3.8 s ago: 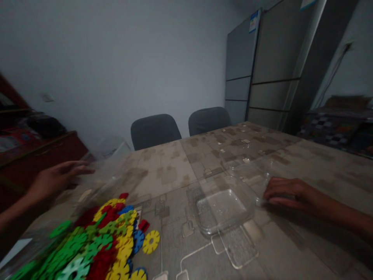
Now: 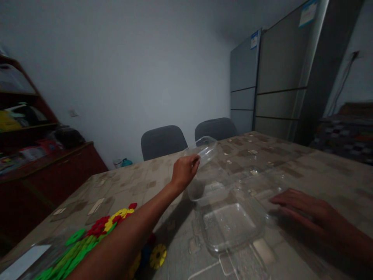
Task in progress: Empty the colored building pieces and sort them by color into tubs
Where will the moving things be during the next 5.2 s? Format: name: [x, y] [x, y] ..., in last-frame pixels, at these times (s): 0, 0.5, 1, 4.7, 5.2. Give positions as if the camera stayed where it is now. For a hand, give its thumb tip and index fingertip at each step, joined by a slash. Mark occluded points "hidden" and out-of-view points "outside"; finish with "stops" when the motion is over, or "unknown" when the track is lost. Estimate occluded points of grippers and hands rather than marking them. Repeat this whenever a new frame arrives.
clear plastic tub: [201, 153] [225, 189] [276, 264] [262, 269] [262, 269]
right hand: [283, 211]/[271, 205] [294, 191]/[283, 187] [298, 185]/[292, 180] unknown

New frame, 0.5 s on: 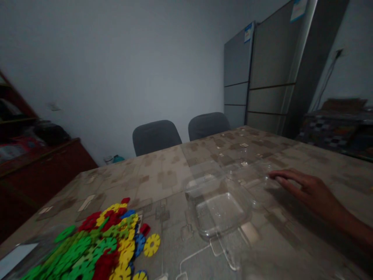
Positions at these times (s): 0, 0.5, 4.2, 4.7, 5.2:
clear plastic tub: [216, 180] [259, 243] [247, 247] stops
right hand: [278, 179]/[269, 176] [282, 173]/[277, 170] unknown

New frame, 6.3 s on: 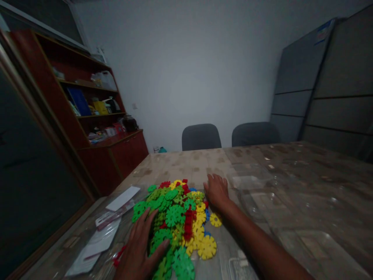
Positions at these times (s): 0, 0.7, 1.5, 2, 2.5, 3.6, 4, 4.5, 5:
pile of colored building pieces: [175, 222] [179, 219] [194, 222] [200, 224] [213, 226] [209, 226] [211, 226] [218, 231] [213, 233]
left hand: [161, 235]/[156, 212] [175, 236]/[170, 211] [193, 235]/[189, 207] [170, 204]/[164, 193] [190, 209]/[194, 203] [182, 189]/[181, 183] [188, 181]/[187, 177] [213, 206]/[216, 197] [158, 208]/[158, 209]
right hand: [204, 184]/[206, 176] [220, 183]/[222, 177] [226, 181]/[226, 175] [195, 183]/[194, 180] [208, 187]/[208, 191] [207, 184]/[208, 191] [209, 181]/[206, 178] [212, 177]/[205, 189] [210, 180]/[210, 191]

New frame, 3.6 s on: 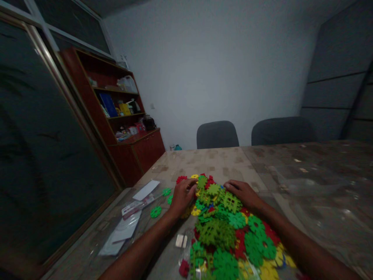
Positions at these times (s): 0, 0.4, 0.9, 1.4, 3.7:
pile of colored building pieces: [227, 229] [229, 229] [238, 237] [231, 237] [239, 245]
left hand: [199, 187]/[198, 181] [205, 180]/[203, 176] [233, 209]/[235, 200] [175, 204]/[175, 204] outside/[241, 246]
right hand: [225, 184]/[226, 192] [227, 182]/[224, 178] [230, 177]/[223, 190] [228, 181]/[228, 192] outside/[257, 224]

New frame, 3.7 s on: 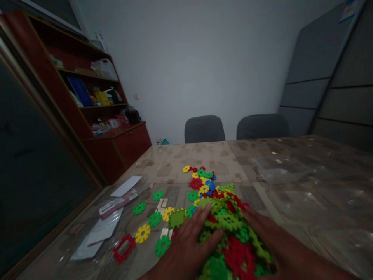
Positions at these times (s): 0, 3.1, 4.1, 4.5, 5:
pile of colored building pieces: [221, 232] [210, 215] [207, 218] [210, 221] [210, 220]
left hand: [213, 276]/[223, 233] outside/[193, 251] [169, 215]/[164, 198] [167, 210]/[164, 196] [170, 200]/[170, 189]
right hand: [253, 272]/[238, 212] [206, 262]/[196, 227] [196, 177]/[197, 170] [204, 179]/[205, 176] [202, 174]/[204, 177]

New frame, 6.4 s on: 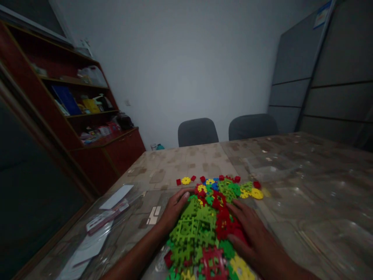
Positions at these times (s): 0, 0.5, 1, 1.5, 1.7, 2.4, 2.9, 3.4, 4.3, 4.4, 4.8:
clear plastic tub: [265, 173] [265, 173] [265, 173] [265, 173] [265, 173] [265, 173] [265, 173] [265, 173] [271, 168] stops
red gear piece: hidden [236, 230] [237, 231] [240, 214] [243, 219] [254, 231] [243, 255] [247, 256] [282, 194] stops
left hand: [189, 193]/[195, 192] [188, 180]/[189, 175] [181, 196]/[189, 189] [184, 202]/[193, 202] [184, 202]/[192, 201] stops
right hand: [231, 235]/[227, 208] [238, 196]/[238, 185] [243, 235]/[234, 211] [243, 215]/[240, 222] [245, 219]/[250, 227] [251, 229]/[239, 218] outside/[232, 234] outside/[233, 233] [302, 170]/[295, 168] [311, 172]/[309, 173] [311, 176]/[304, 173]

